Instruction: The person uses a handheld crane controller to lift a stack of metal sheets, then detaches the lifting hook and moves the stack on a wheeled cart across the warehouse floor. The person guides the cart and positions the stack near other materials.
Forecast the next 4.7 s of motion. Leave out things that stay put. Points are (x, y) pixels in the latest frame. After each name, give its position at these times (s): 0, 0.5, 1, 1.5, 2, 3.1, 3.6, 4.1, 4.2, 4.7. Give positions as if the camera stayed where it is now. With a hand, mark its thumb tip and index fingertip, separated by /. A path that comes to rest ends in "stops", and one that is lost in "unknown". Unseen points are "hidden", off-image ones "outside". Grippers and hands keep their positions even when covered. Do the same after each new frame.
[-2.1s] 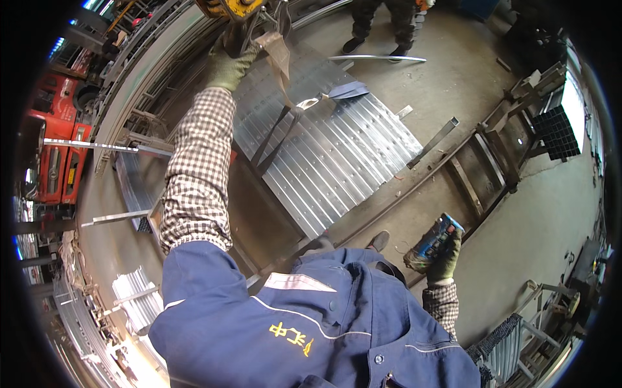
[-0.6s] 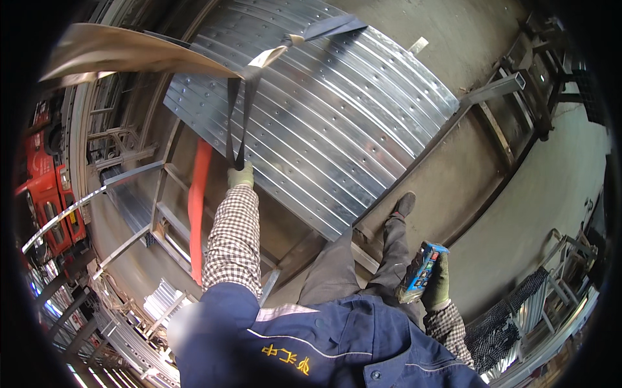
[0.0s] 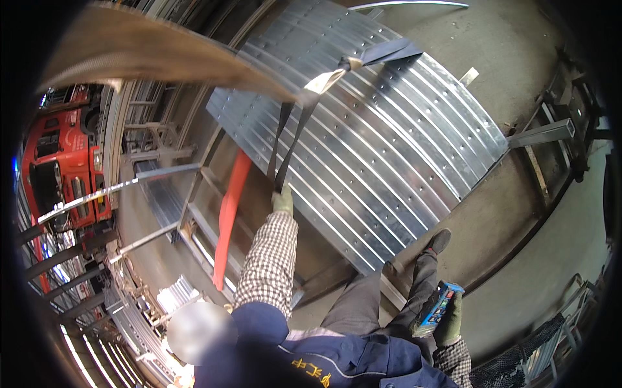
blue handheld crane controller: (436, 309) (442, 277) (446, 263) (440, 253) (440, 274) (471, 275) (479, 303) (524, 313) stops
bundle of galvanized square metal tubes: (355, 136) (355, 136) (355, 136) (355, 136) (355, 136) (355, 136) (353, 127) (357, 124) stops
tan and dark blue lifting sling: (303, 97) (293, 103) (263, 99) (271, 95) (261, 97) (324, 77) (275, 63) stops
left hand: (287, 179)/(280, 185) (285, 180)/(281, 184) (267, 177)/(273, 183) (294, 185)/(286, 180) (428, 63)/(412, 41) (292, 178)/(282, 170) (348, 231)/(318, 230) (357, 230)/(316, 246) stops
right hand: (460, 291)/(442, 286) (458, 265)/(447, 258) (471, 247)/(451, 240) (471, 238)/(441, 228) (469, 263)/(446, 253) (500, 260)/(480, 244) (511, 290)/(494, 273) (551, 301)/(537, 288) stops

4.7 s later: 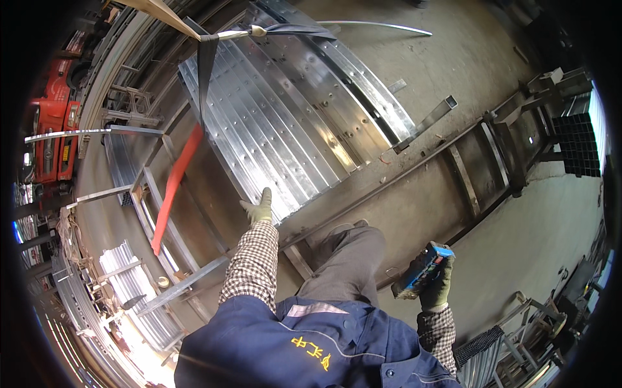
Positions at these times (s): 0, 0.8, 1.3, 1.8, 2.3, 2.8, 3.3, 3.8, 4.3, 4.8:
blue handheld crane controller: (423, 271) (417, 142) (398, 127) (391, 122) (393, 116) (397, 121) (406, 120) (441, 136) (461, 224) (459, 236)
bundle of galvanized square metal tubes: (292, 112) (284, 119) (287, 118) (282, 111) (282, 106) (273, 94) (266, 95) (253, 119) (249, 106) (222, 111)
tan and dark blue lifting sling: (209, 39) (213, 33) (194, 50) (186, 36) (162, 38) (136, 46) (109, 80) (82, 144) (226, 2) outside
left hand: (270, 190)/(239, 204) (270, 201)/(245, 214) (269, 207)/(245, 217) (265, 201)/(240, 213) (258, 204)/(234, 217) (254, 205)/(229, 215) (244, 227)/(226, 230) (234, 268)/(220, 273) (365, 229)/(346, 222) (360, 222)/(340, 218)
right hand: (452, 259)/(432, 246) (435, 115)/(413, 120) (405, 91)/(385, 103) (391, 88)/(377, 101) (394, 76)/(372, 91) (396, 80)/(376, 93) (414, 82)/(391, 89) (464, 91)/(423, 102) (480, 193)/(457, 193) (470, 204)/(446, 219)

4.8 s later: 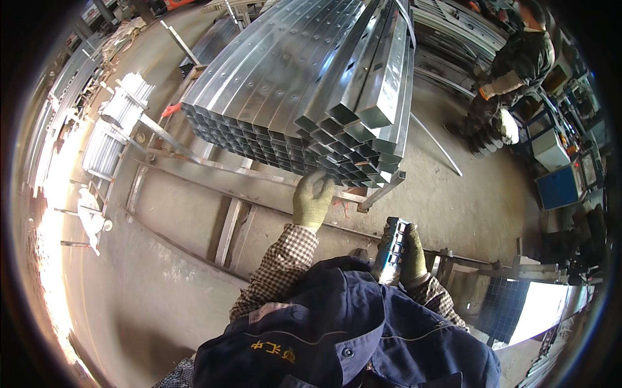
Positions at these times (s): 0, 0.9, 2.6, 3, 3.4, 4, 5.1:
blue handheld crane controller: (391, 250) (410, 243) (409, 239) (410, 241) (407, 244) (408, 239) (411, 217)
bundle of galvanized square metal tubes: (311, 82) (332, 36) hidden hidden hidden hidden (377, 30)
tan and dark blue lifting sling: (406, 17) outside hidden hidden hidden hidden (495, 14)
left hand: (331, 183)/(322, 172) (357, 127)/(343, 122) (361, 68)/(339, 65) (356, 46)/(347, 51) (341, 46)/(330, 44) (335, 46)/(323, 43) (280, 106)/(276, 86)
right hand: (414, 225)/(389, 229) (423, 214)/(400, 218) (408, 216)/(393, 227) (413, 228)/(395, 234) (412, 234)/(396, 241) (413, 247)/(393, 239) (415, 225)/(402, 215)

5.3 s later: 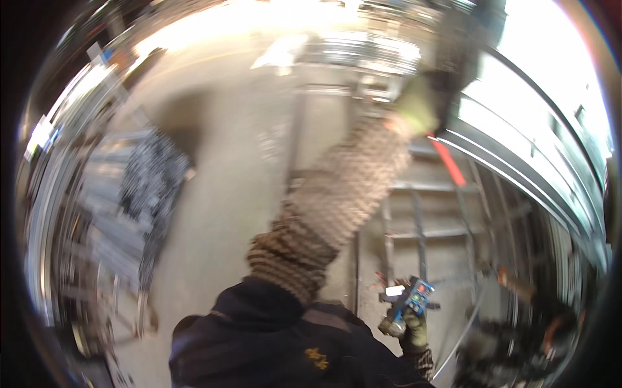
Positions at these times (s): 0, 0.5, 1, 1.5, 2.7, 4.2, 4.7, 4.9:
blue handheld crane controller: (408, 305) hidden hidden hidden (113, 277) (138, 290) (162, 238) (169, 215)
bundle of galvanized square metal tubes: (535, 116) (443, 128) (197, 119) (99, 146) (87, 154) (52, 146) (95, 79) (127, 55)
tan and dark blue lifting sling: hidden hidden hidden hidden hidden (34, 143) (87, 58) (129, 26)
left hand: (449, 96)/(454, 86) (375, 102)/(385, 104) (176, 109)/(195, 106) (95, 152)/(101, 141) (56, 188)/(55, 179) (55, 165)/(60, 169) (90, 108)/(94, 112) (110, 87)/(115, 88)
right hand: (406, 316)/(403, 299) (349, 275)/(346, 269) (262, 247)/(264, 239) (180, 259)/(171, 250) (108, 278)/(115, 266) (136, 288)/(141, 279) (162, 234)/(166, 231) (169, 209)/(173, 208)

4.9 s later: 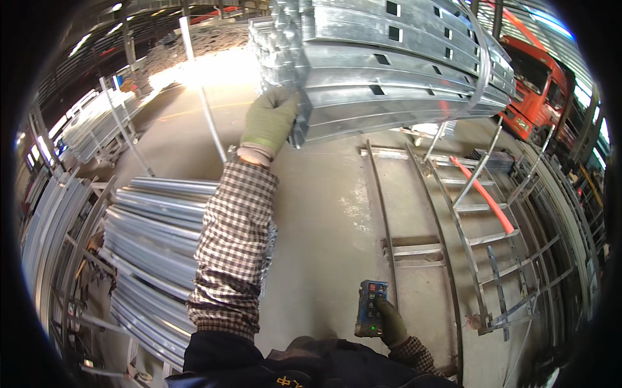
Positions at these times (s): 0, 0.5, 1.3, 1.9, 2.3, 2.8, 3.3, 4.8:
blue handheld crane controller: (371, 308) (366, 238) (361, 132) (344, 130) (331, 121) (319, 109) (275, 114) (240, 136)
bundle of galvanized square metal tubes: (384, 68) (387, 48) (345, 55) (343, 65) (335, 71) (324, 72) (292, 76) (256, 86)
tan and dark blue lifting sling: (482, 63) (443, 38) (416, 49) (413, 47) (407, 48) (363, 48) (324, 51) hidden
left hand: (298, 96)/(298, 103) (316, 77)/(319, 76) (283, 63)/(285, 57) (275, 72)/(276, 66) (267, 78)/(266, 75) (264, 73)/(264, 69) (247, 81)/(248, 77) (225, 107)/(226, 106)
right hand: (379, 302)/(366, 299) (372, 232)/(362, 231) (365, 129)/(361, 130) (347, 129)/(345, 129) (333, 117)/(331, 120) (321, 104)/(318, 109) (276, 110)/(276, 115) (242, 132)/(242, 135)

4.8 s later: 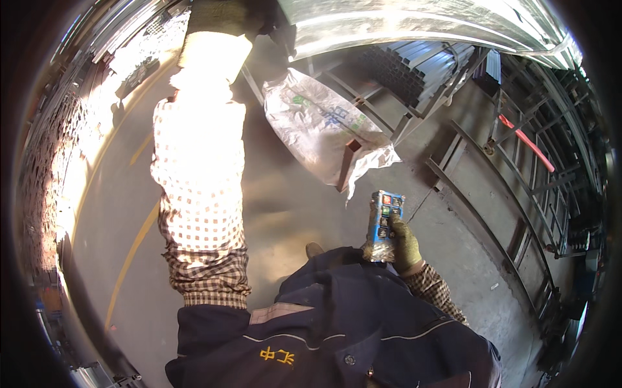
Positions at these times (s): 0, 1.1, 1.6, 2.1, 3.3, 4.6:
blue handheld crane controller: (384, 226) (330, 119) (320, 113) (326, 113) outside outside
bundle of galvanized square metal tubes: (418, 24) outside outside outside outside (328, 18)
left hand: (228, 107)/(226, 99) (174, 11)/(177, 11) (167, 8)/(169, 4) (180, 14)/(183, 9) (217, 74)/(207, 68) (216, 28)/(205, 32)
right hand: (395, 217)/(381, 215) (343, 110)/(331, 109) (333, 97)/(318, 103) (339, 98)/(326, 100) outside outside

